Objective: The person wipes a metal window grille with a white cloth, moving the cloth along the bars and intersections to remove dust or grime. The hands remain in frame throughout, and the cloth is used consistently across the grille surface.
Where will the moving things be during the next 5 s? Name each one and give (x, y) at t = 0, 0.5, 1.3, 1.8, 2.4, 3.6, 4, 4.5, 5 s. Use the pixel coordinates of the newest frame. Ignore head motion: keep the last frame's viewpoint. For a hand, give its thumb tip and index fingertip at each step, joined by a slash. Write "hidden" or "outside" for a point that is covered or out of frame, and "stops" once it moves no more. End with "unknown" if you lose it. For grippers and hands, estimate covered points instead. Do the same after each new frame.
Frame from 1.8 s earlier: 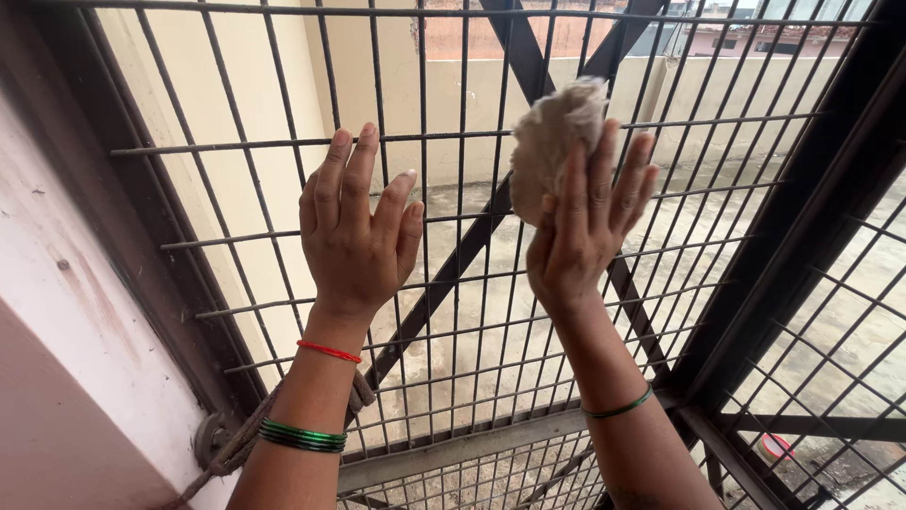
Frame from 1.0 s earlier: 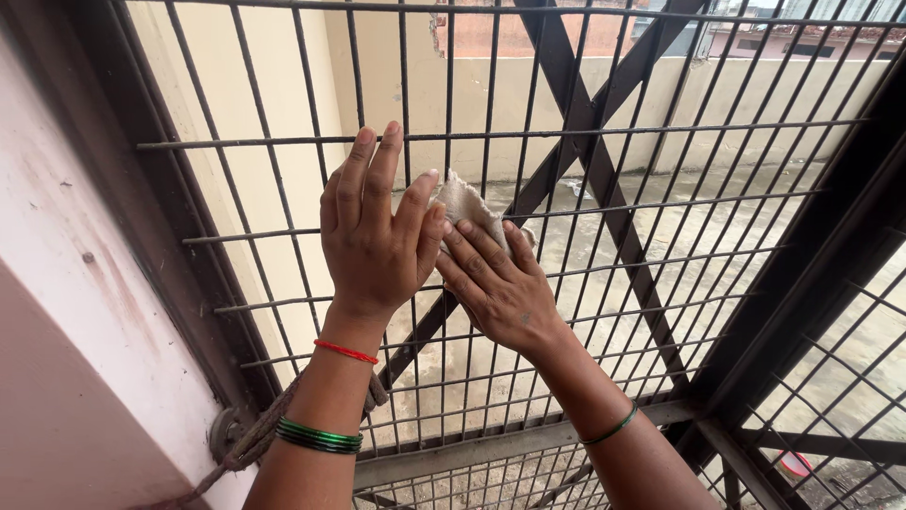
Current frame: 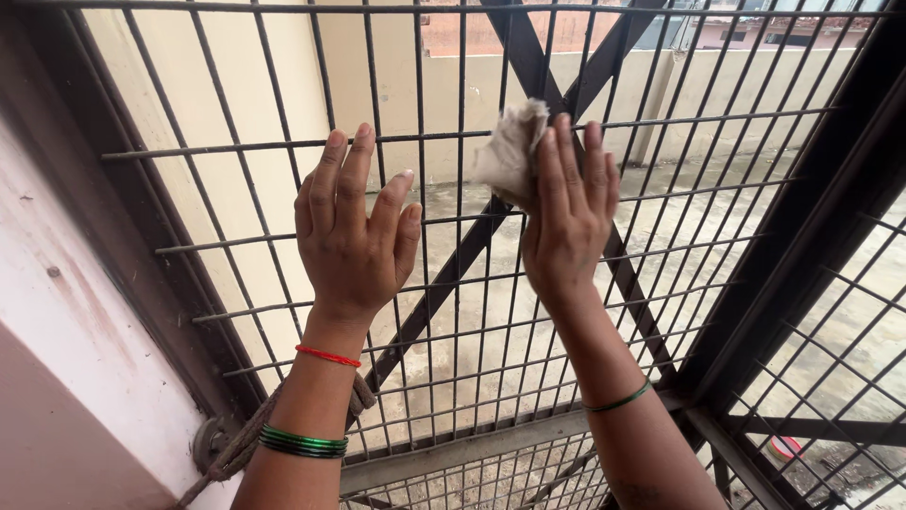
white cleaning cloth: (515, 156) (431, 301) (452, 298) (476, 62) (523, 273) (460, 66) (496, 237) (509, 157) (465, 178)
left hand: (411, 202)/(404, 179) (405, 206)/(400, 183) (484, 320)/(483, 276) (474, 90)/outside (501, 280)/(526, 230) (473, 121)/(467, 44) (509, 296)/(518, 266) (479, 162)/(492, 125) (467, 194)/(480, 160)
right hand: (534, 171)/(547, 128) (432, 336)/(401, 313) (512, 272)/(485, 267) (543, 162)/(569, 101) (563, 147)/(579, 107) (576, 147)/(592, 110) stops

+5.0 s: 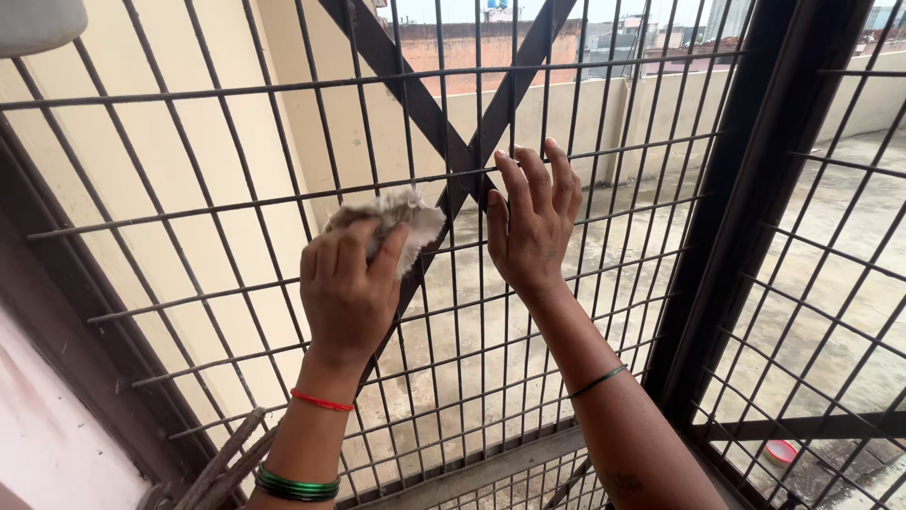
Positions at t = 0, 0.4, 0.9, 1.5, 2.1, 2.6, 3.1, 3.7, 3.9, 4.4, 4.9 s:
white cleaning cloth: (388, 229) (399, 221) (253, 199) (449, 270) (362, 258) (431, 317) (340, 192) (323, 277) (329, 206) (369, 213) (440, 281)
left hand: (393, 243)/(399, 213) (414, 257)/(413, 207) (225, 232)/(214, 184) (466, 305)/(484, 262) (368, 296)/(358, 244) (443, 356)/(467, 317) (366, 242)/(363, 190) (328, 320)/(313, 273) (370, 252)/(355, 200) (388, 263)/(369, 219) (478, 309)/(487, 263)

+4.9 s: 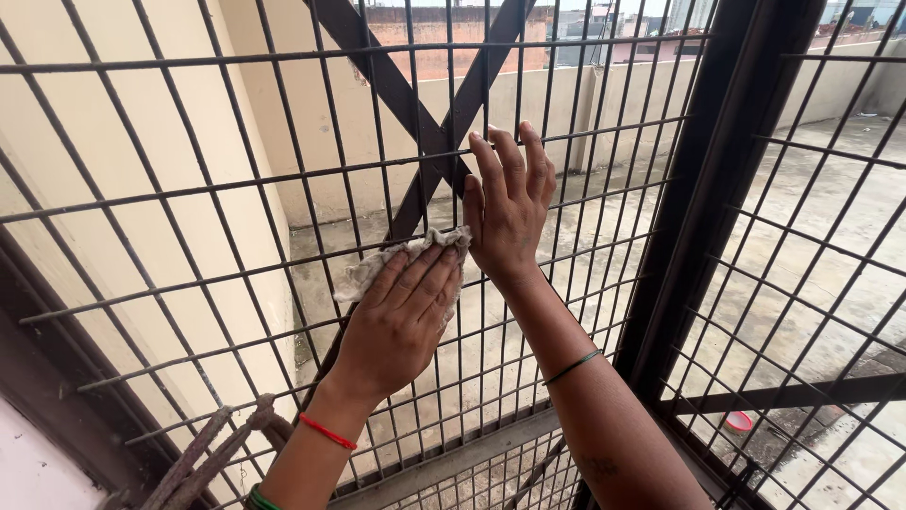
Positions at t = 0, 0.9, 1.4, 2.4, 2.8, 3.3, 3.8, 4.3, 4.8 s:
white cleaning cloth: (408, 266) (410, 335) (329, 186) (352, 436) (389, 407) (443, 414) (417, 438) (548, 162) (416, 310)
left hand: (447, 295)/(456, 247) (433, 369)/(451, 330) (398, 221)/(406, 171) (281, 438)/(299, 385) (381, 441)/(376, 392) (377, 439)/(391, 387) (407, 423)/(397, 424) (288, 209)/(240, 159) (287, 188)/(264, 156)
right hand: (472, 172)/(477, 134) (480, 176)/(475, 138) (483, 178)/(478, 140) (430, 425)/(422, 374) (409, 419)/(392, 391) (447, 399)/(433, 379) (428, 441)/(414, 430) (519, 182)/(537, 128) (390, 352)/(364, 316)

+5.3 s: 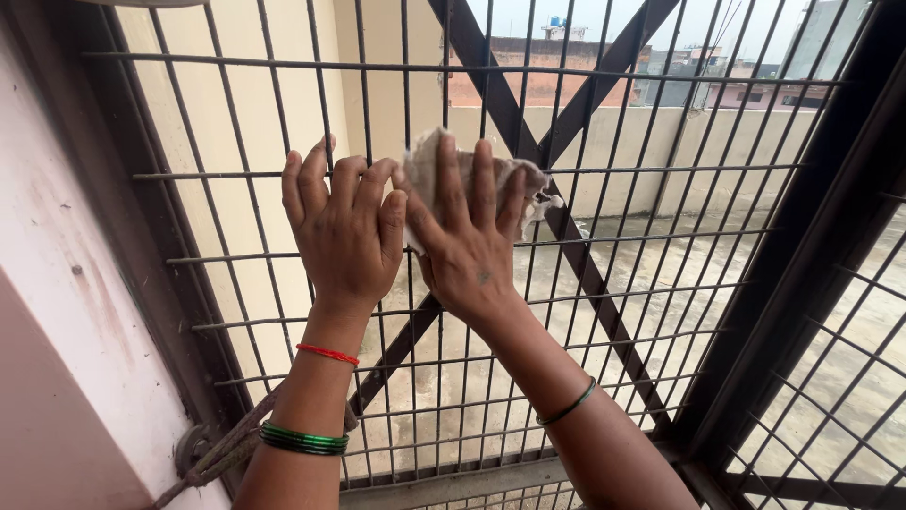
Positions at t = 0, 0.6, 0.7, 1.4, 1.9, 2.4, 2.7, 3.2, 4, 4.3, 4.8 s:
white cleaning cloth: (467, 187) (545, 149) (537, 193) (535, 233) (494, 158) (505, 257) (476, 179) (593, 164) (464, 218) (596, 248) (505, 259)
left hand: (396, 187)/(389, 162) (401, 183)/(392, 163) (401, 182)/(395, 163) (399, 180)/(392, 163) (398, 181)/(393, 162) (394, 183)/(390, 162) (408, 193)/(397, 162) (411, 192)/(390, 167) (402, 191)/(388, 165) (403, 185)/(384, 168) (420, 191)/(393, 166)
right hand: (407, 221)/(391, 174) (496, 184)/(489, 134) (493, 236)/(487, 194) (491, 269)/(499, 223) (475, 205)/(485, 152) (461, 284)/(457, 239) (429, 219)/(427, 167) (526, 192)/(547, 139) (427, 251)/(436, 205) (537, 255)/(560, 212) (463, 279)/(479, 236)

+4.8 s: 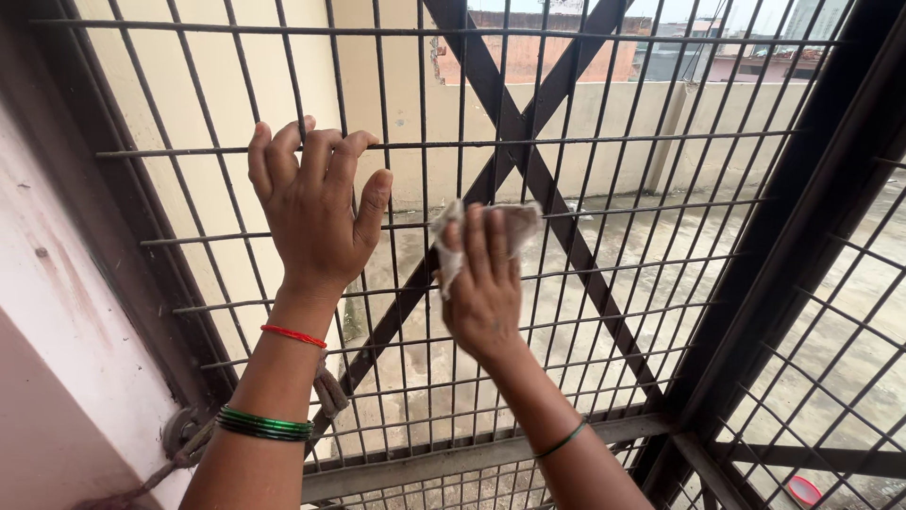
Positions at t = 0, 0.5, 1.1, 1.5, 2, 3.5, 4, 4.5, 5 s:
white cleaning cloth: (484, 238) (402, 223) (406, 275) (577, 269) (615, 199) (426, 214) (496, 203) (583, 206) (508, 273)
right hand: (443, 259)/(457, 215) (359, 269)/(361, 219) (380, 313)/(383, 267) (531, 287)/(552, 248) (582, 209)/(613, 170) (391, 255)/(385, 212) (448, 237)/(462, 189) (537, 229)/(560, 187) (477, 292)/(488, 254)

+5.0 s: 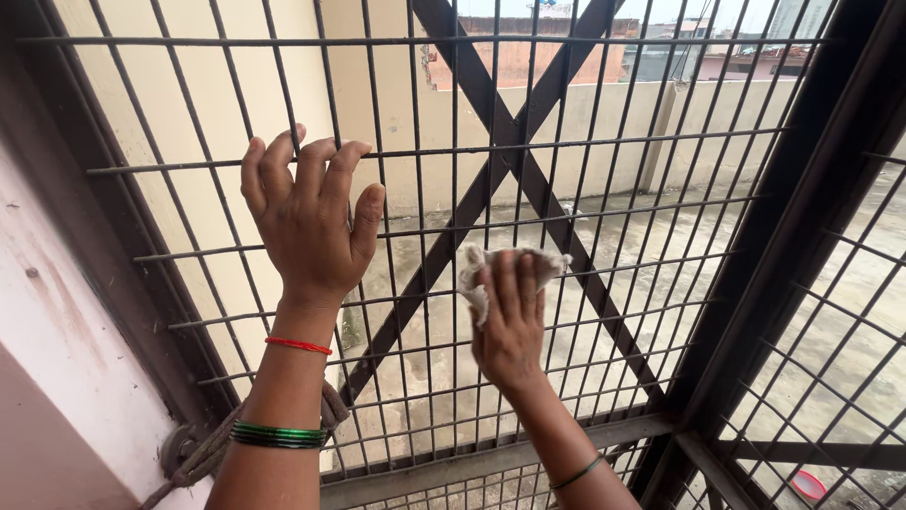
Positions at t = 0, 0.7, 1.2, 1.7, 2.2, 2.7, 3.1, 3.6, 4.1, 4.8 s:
white cleaning cloth: (510, 276) (630, 188) (592, 121) (412, 237) (450, 171) (442, 164) (427, 239) (480, 334) (501, 351) (498, 342)
left hand: (378, 179)/(361, 146) (377, 184)/(364, 152) (385, 188)/(365, 150) (365, 184)/(366, 153) (367, 189)/(363, 153) (365, 188)/(358, 152) (366, 190)/(355, 153) (409, 268)/(382, 212) (496, 390)/(486, 353) (482, 374)/(476, 352)
right hand: (479, 296)/(489, 257) (604, 205)/(633, 166) (555, 137)/(579, 88) (400, 298)/(386, 263) (380, 211)/(370, 165) (408, 220)/(408, 173) (406, 288)/(395, 250) (528, 339)/(497, 319) (531, 344)/(496, 332) (528, 339)/(510, 300)

